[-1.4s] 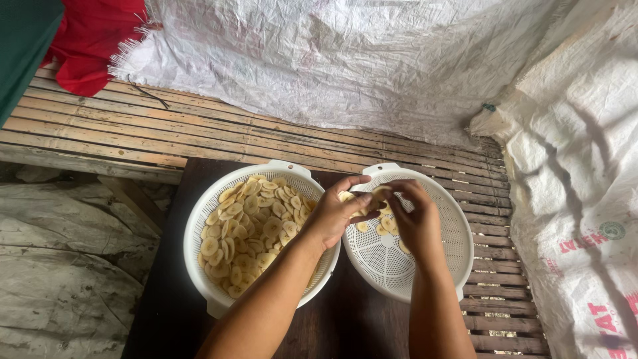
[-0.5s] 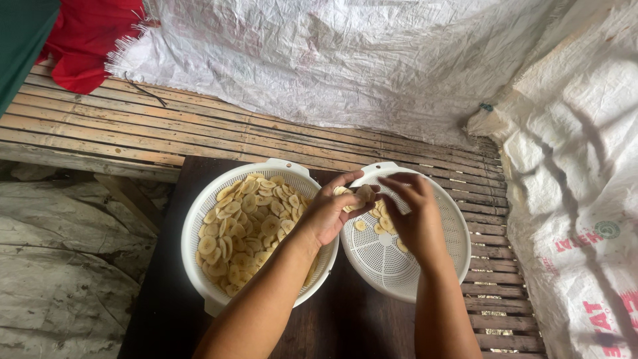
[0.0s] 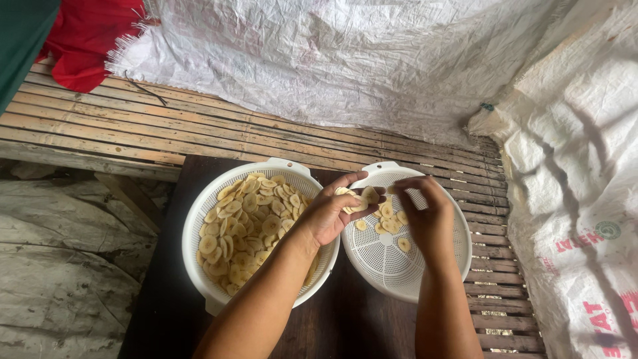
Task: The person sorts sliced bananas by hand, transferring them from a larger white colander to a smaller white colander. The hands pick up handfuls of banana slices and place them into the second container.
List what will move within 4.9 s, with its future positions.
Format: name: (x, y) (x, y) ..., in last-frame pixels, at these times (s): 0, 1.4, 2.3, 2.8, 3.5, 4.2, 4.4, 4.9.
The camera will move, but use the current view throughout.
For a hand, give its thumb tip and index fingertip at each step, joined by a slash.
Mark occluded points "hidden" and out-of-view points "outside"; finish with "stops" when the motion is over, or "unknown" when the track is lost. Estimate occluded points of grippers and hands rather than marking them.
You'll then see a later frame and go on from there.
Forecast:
small handful of banana slices: (356, 198) (350, 189) (349, 199) (341, 190) (354, 190) (342, 189) (353, 193) hidden
left hand: (357, 201)/(368, 175) (357, 194)/(361, 167) (368, 193)/(377, 178) (360, 184)/(362, 178) (347, 180)/(354, 163) (335, 167)/(351, 152) (346, 169)/(362, 153) (292, 193)/(286, 174)
right hand: (395, 190)/(395, 184) (363, 207)/(362, 187) (392, 191)/(389, 183) (372, 195)/(370, 186) (369, 196)/(367, 183) (398, 185)/(399, 177) (370, 192)/(371, 181) (410, 181)/(407, 178)

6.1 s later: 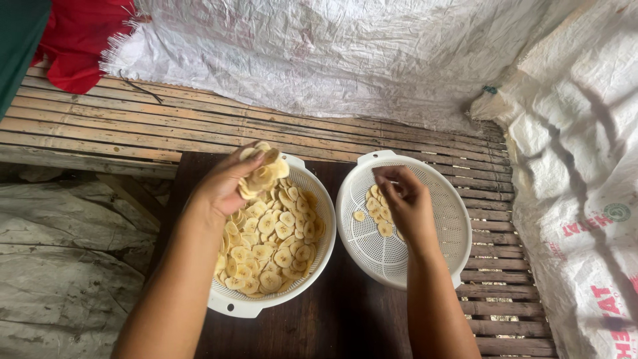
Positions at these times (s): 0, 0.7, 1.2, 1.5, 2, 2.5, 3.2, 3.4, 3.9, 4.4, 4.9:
large handful of banana slices: (262, 170) (339, 183) (333, 180) (335, 182) (342, 185) (343, 185) (346, 183) (345, 182) (343, 181) stops
left hand: (261, 156)/(270, 147) (340, 171)/(342, 162) (332, 168)/(333, 158) (334, 168)/(339, 162) (330, 163)/(346, 164) (345, 184)/(347, 160) (350, 186)/(349, 155) (349, 187)/(348, 154) (346, 187)/(345, 154) (344, 180)/(341, 153) (340, 176)/(342, 153)
right hand: (377, 179)/(374, 173) (380, 182)/(378, 166) (398, 175)/(397, 156) (349, 197)/(341, 177) (360, 175)/(359, 165) (359, 185)/(352, 173) (374, 175)/(371, 163) (388, 173)/(387, 161) (392, 169)/(390, 161) (371, 189)/(372, 170) (394, 171)/(390, 164)

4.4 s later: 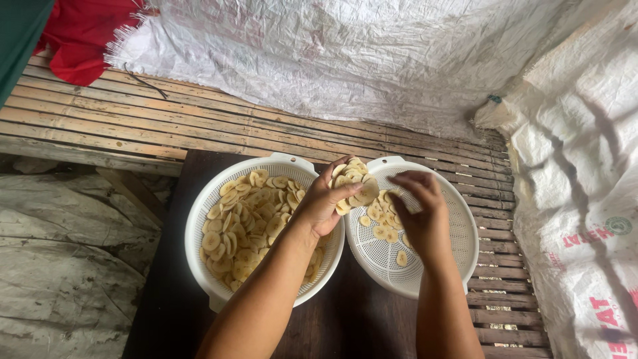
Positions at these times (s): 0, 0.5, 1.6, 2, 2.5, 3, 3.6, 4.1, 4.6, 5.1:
large handful of banana slices: (354, 184) (354, 184) (348, 185) (342, 178) (344, 178) (352, 181) (357, 187) (353, 185) (361, 188) (362, 189)
left hand: (358, 186)/(355, 158) (355, 181)/(356, 158) (355, 183)/(351, 161) (344, 175)/(343, 154) (347, 177)/(344, 153) (355, 188)/(349, 155) (358, 186)/(360, 159) (356, 199)/(358, 158) (363, 206)/(368, 161) (361, 206)/(367, 161)
right hand: (387, 196)/(389, 177) (411, 179)/(407, 172) (396, 184)/(397, 170) (354, 202)/(349, 185) (355, 201)/(354, 188) (391, 178)/(391, 166) (396, 189)/(400, 172) (369, 206)/(365, 189) (378, 195)/(375, 172) (406, 183)/(406, 179)

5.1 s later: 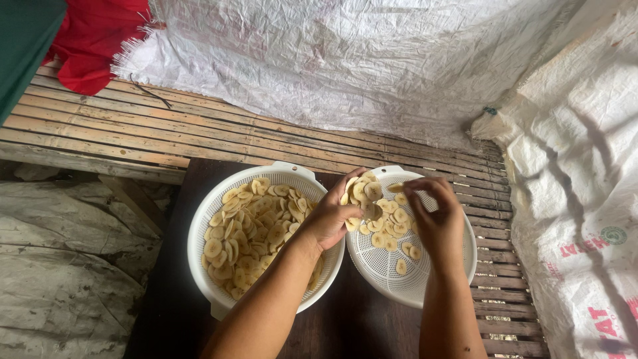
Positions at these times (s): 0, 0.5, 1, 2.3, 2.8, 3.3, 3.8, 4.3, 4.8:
left hand: (362, 213)/(367, 170) (364, 216)/(371, 171) (373, 210)/(372, 168) (368, 207)/(365, 167) (373, 206)/(370, 172) (371, 199)/(368, 174) (373, 202)/(372, 175) (376, 207)/(379, 184) (374, 208)/(378, 185)
right hand: (405, 192)/(405, 187) (385, 196)/(386, 180) (361, 196)/(375, 183) (384, 202)/(387, 192) (418, 190)/(419, 184) (412, 192)/(412, 183) (399, 194)/(402, 188) (386, 198)/(391, 190) (387, 199)/(389, 189)

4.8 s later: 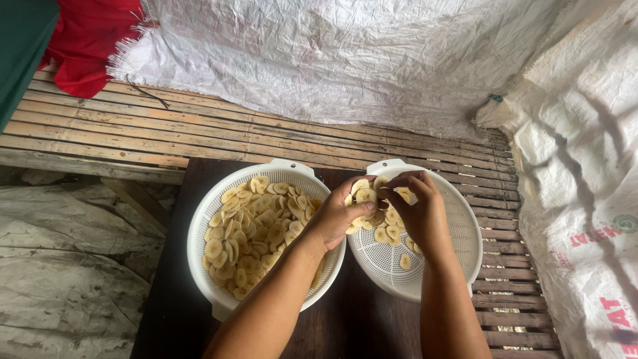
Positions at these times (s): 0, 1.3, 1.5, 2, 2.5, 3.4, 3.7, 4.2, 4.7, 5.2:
large handful of banana slices: (364, 198) (365, 206) (366, 208) (367, 205) (363, 204) (363, 208) (362, 210) (361, 215) (350, 208) (353, 209)
left hand: (373, 204)/(377, 181) (376, 202)/(379, 188) (379, 209)/(382, 193) (376, 204)/(381, 191) (371, 197)/(378, 192) (377, 209)/(378, 197) (374, 206)/(376, 199) (376, 213)/(381, 206) (355, 189)/(360, 182) (364, 191)/(370, 189)
right hand: (386, 195)/(388, 185) (415, 181)/(416, 171) (377, 205)/(376, 187) (417, 181)/(416, 175) (408, 182)/(407, 177) (379, 202)/(382, 194) (414, 184)/(414, 176) (373, 210)/(375, 199) (366, 220)/(361, 201) (383, 196)/(383, 185)

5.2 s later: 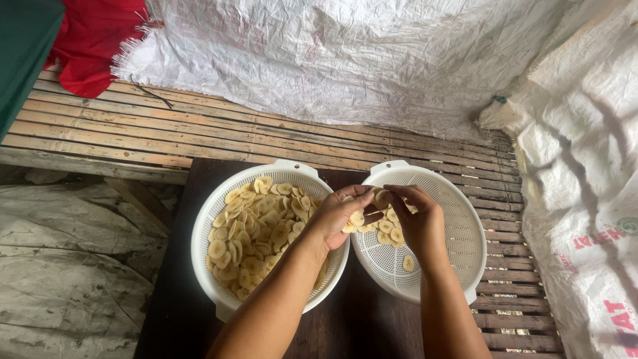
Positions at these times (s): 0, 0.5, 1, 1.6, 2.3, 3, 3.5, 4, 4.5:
large handful of banana slices: (357, 211) (360, 208) (358, 213) (357, 214) (360, 216) (361, 214) (362, 217) (369, 221) (366, 222)
left hand: (368, 193)/(374, 191) (366, 191)/(371, 187) (368, 195)/(371, 191) (370, 195)/(374, 194) (357, 218)/(372, 189) (356, 217)/(375, 178) (365, 222)/(379, 177) (372, 231)/(381, 181) (368, 224)/(376, 168)
right hand: (387, 199)/(387, 188) (394, 194)/(395, 178) (378, 210)/(383, 189) (408, 196)/(408, 189) (367, 217)/(364, 201) (375, 227)/(371, 212) (378, 221)/(377, 202) (379, 213)/(375, 205) (374, 222)/(370, 211)

